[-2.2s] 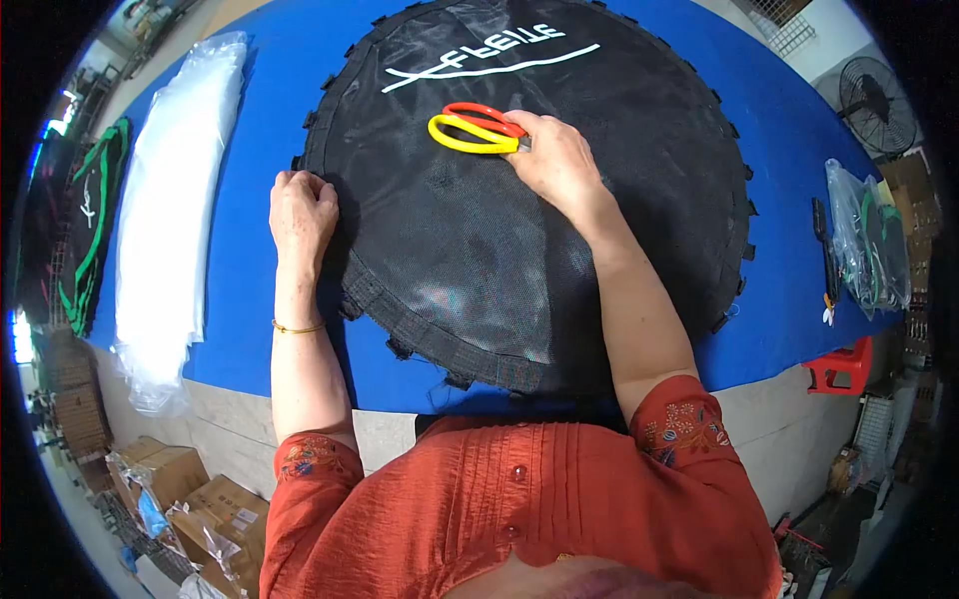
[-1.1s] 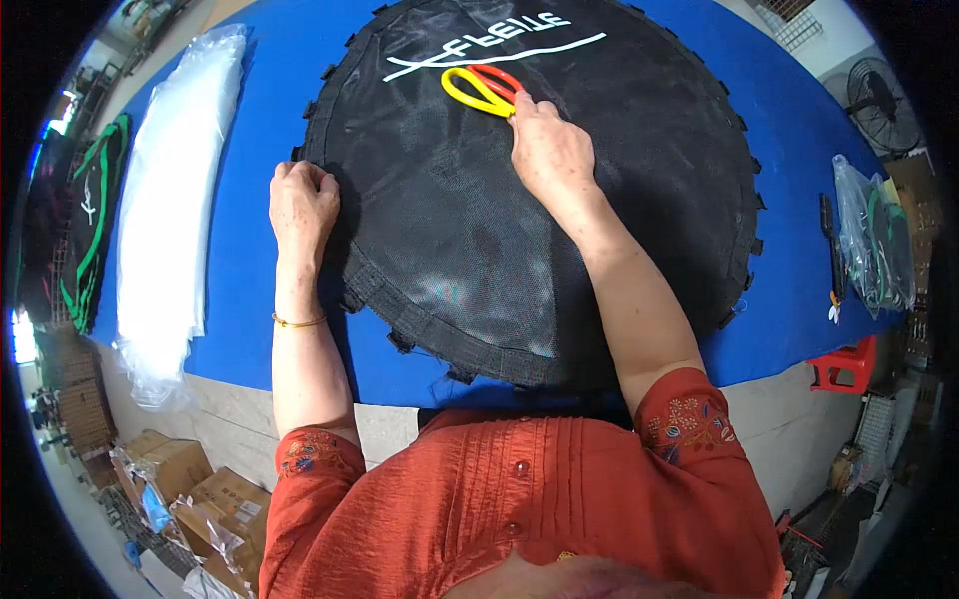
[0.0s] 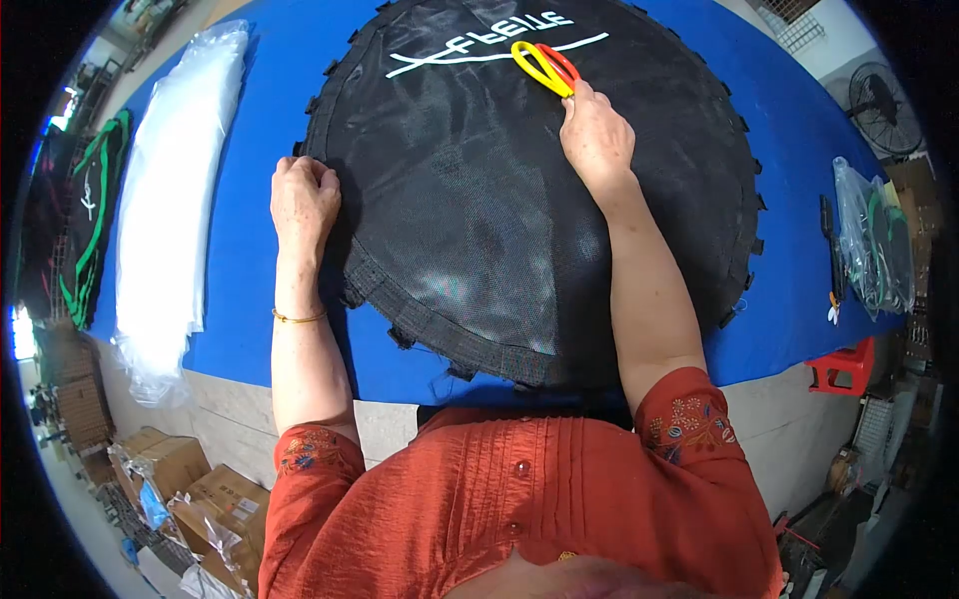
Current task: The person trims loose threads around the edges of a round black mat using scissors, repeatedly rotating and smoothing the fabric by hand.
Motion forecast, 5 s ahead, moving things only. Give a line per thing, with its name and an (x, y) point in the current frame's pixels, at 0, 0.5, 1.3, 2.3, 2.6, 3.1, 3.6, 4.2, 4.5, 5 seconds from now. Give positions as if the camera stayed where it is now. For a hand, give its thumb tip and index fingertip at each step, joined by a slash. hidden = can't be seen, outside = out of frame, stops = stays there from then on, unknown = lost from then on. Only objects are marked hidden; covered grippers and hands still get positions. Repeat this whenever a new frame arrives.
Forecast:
scissors with red and yellow handles: (553, 75) (524, 80) (562, 66) (499, 47) (492, 51) (528, 63) (612, 102) (637, 142) (654, 134) (649, 148)
round black mesh mat: (529, 174) (530, 174) (529, 174) (511, 164) (511, 162) (512, 167) (525, 175) (556, 182) (559, 190) (544, 175)
left hand: (326, 171)/(317, 173) (326, 171)/(317, 174) (326, 172)/(318, 174) (324, 176)/(322, 173) (325, 174)/(320, 171) (323, 174)/(320, 172) (325, 172)/(320, 173) (440, 218)/(412, 189) (439, 279)/(378, 237) (393, 236)/(349, 190)
right hand: (568, 100)/(578, 96) (544, 108)/(555, 95) (569, 89)/(581, 98) (498, 66)/(517, 78) (489, 72)/(509, 84) (534, 82)/(548, 96) (617, 128)/(629, 141) (658, 166)/(663, 170) (670, 159)/(670, 165) (667, 172)/(666, 183)

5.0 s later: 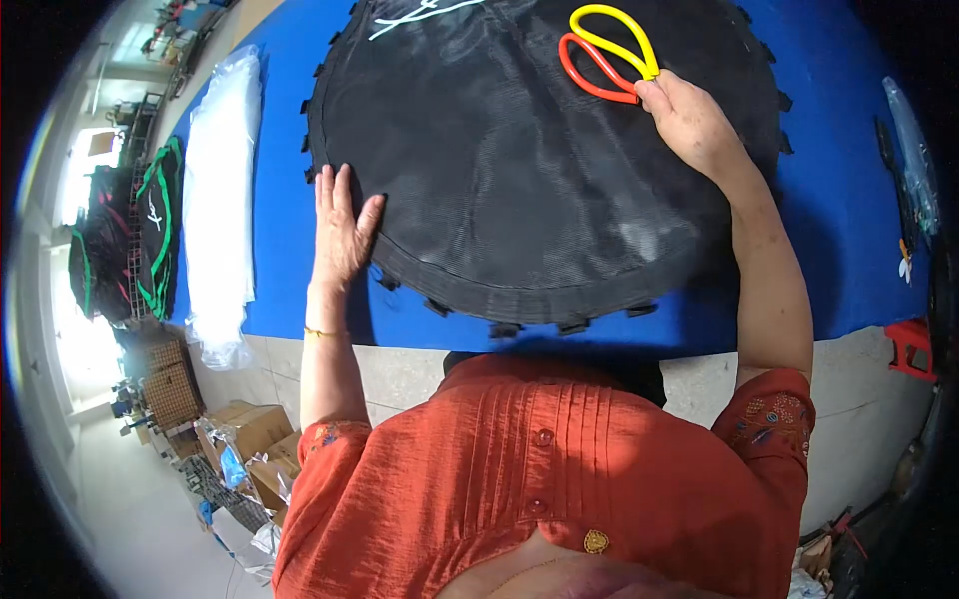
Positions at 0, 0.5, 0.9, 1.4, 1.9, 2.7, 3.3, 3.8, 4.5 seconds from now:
left hand: (381, 198)/(341, 167) (422, 186)/(424, 169) (444, 435)/(463, 423) outside/(302, 583) unknown

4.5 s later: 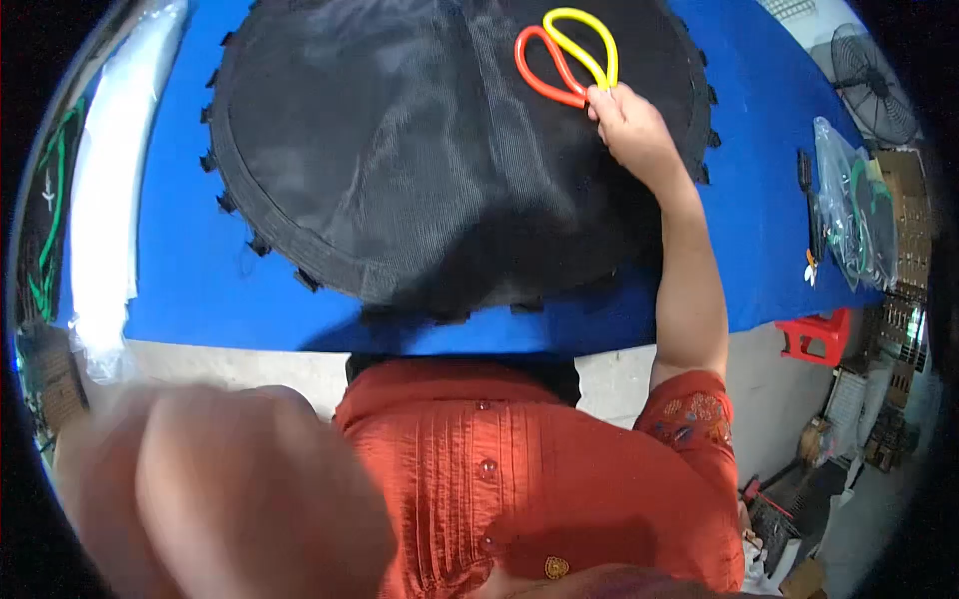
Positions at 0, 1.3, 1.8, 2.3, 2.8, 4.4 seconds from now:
scissors with red and yellow handles: (574, 66) outside outside outside outside outside
right hand: (593, 92)/(595, 111) outside/(504, 8) outside/(497, 4) outside/(519, 3) (502, 4)/(529, 15) outside/(493, 7)

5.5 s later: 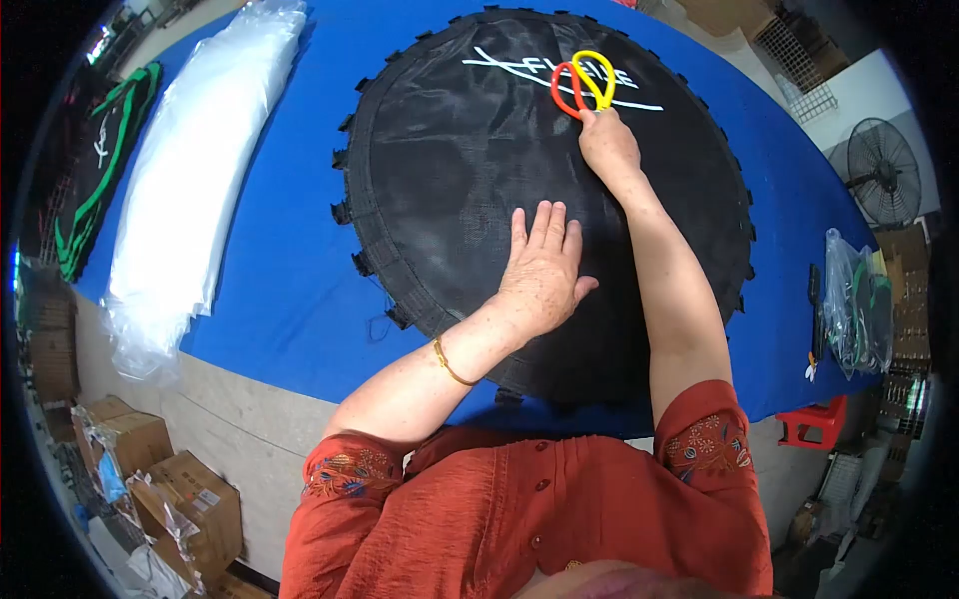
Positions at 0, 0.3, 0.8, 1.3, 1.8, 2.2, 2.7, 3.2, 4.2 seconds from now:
scissors with red and yellow handles: (586, 90) (586, 91) (588, 95) (623, 102) (571, 95) (539, 83) (552, 96) (577, 119) (653, 328)
right hand: (580, 113)/(597, 124) (581, 116)/(599, 127) (585, 119)/(603, 130) (617, 123)/(632, 136) (566, 117)/(583, 128) (537, 106)/(555, 116) (556, 118)/(575, 126) (582, 145)/(600, 152) (665, 358)/(678, 349)

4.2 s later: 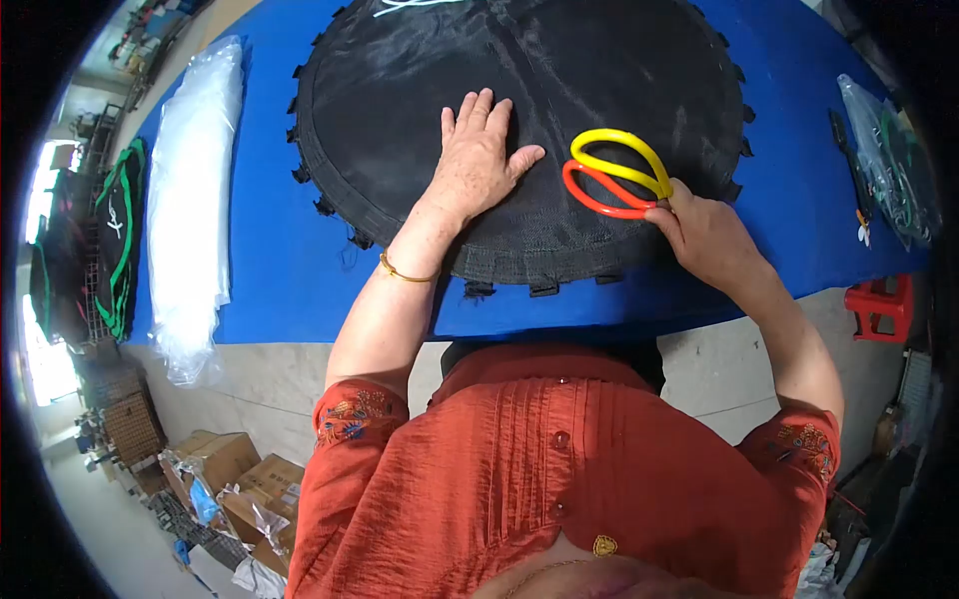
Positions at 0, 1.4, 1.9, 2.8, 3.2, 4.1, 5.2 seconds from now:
scissors with red and yellow handles: (626, 180) (616, 45) (619, 46) (618, 44) (618, 44) (632, 60) (624, 41)
left hand: (538, 151)/(504, 101) (554, 162)/(534, 109) (550, 156)/(537, 109) (527, 45)/(507, 20) (518, 22)/(495, 0) (647, 236)/(633, 166) (503, 242)/(458, 188)
right hand: (651, 210)/(669, 200) (635, 72)/(650, 76) (638, 73)/(655, 78) (639, 73)/(653, 76) (639, 73)/(653, 76) (644, 70)/(658, 67) (641, 69)/(649, 69)

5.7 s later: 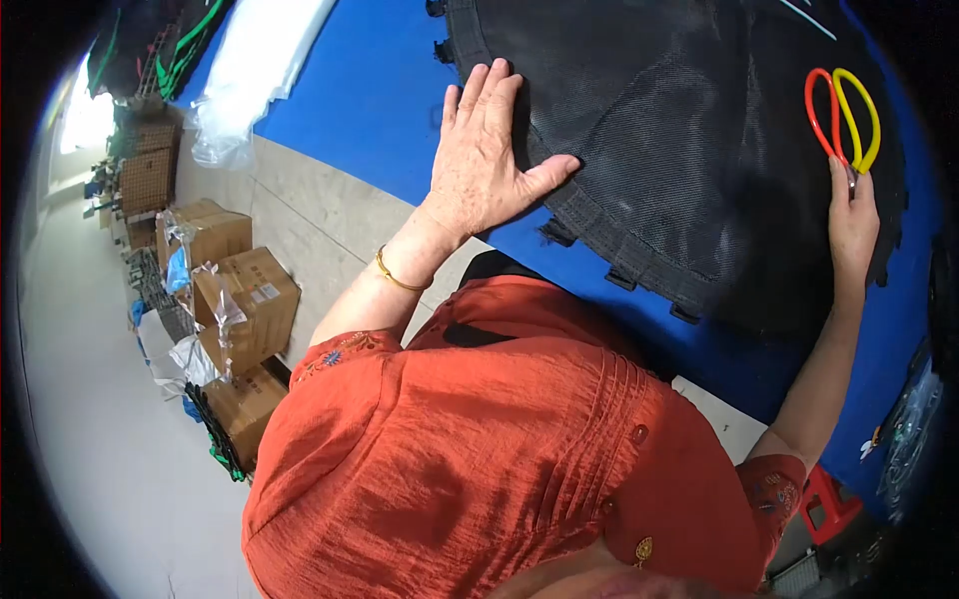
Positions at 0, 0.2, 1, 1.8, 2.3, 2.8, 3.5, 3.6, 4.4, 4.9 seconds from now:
scissors with red and yellow handles: (845, 129) (765, 119) (608, 117) (617, 111) (617, 131) (613, 122) (864, 214) (868, 245) (741, 254) (728, 239)
round black mesh mat: (689, 132) (689, 132) (689, 132) (689, 132) (689, 132) (689, 132) (689, 132) (689, 132) (715, 138) (697, 152)
left hand: (574, 170)/(512, 75) (577, 180)/(515, 80) (572, 180)/(508, 79) (572, 175)/(495, 57) (567, 171)/(519, 68) (569, 170)/(523, 71) (566, 167)/(530, 77) (568, 169)/(528, 76) (566, 13)/outside (627, 280)/(653, 233)
right hand: (834, 160)/(837, 166) (770, 179)/(764, 184) (610, 170)/(634, 166) (622, 168)/(652, 176) (626, 186)/(658, 198) (622, 182)/(653, 195) (843, 250)/(847, 269) (848, 275)/(851, 295) (735, 306)/(749, 315) (723, 294)/(730, 307)

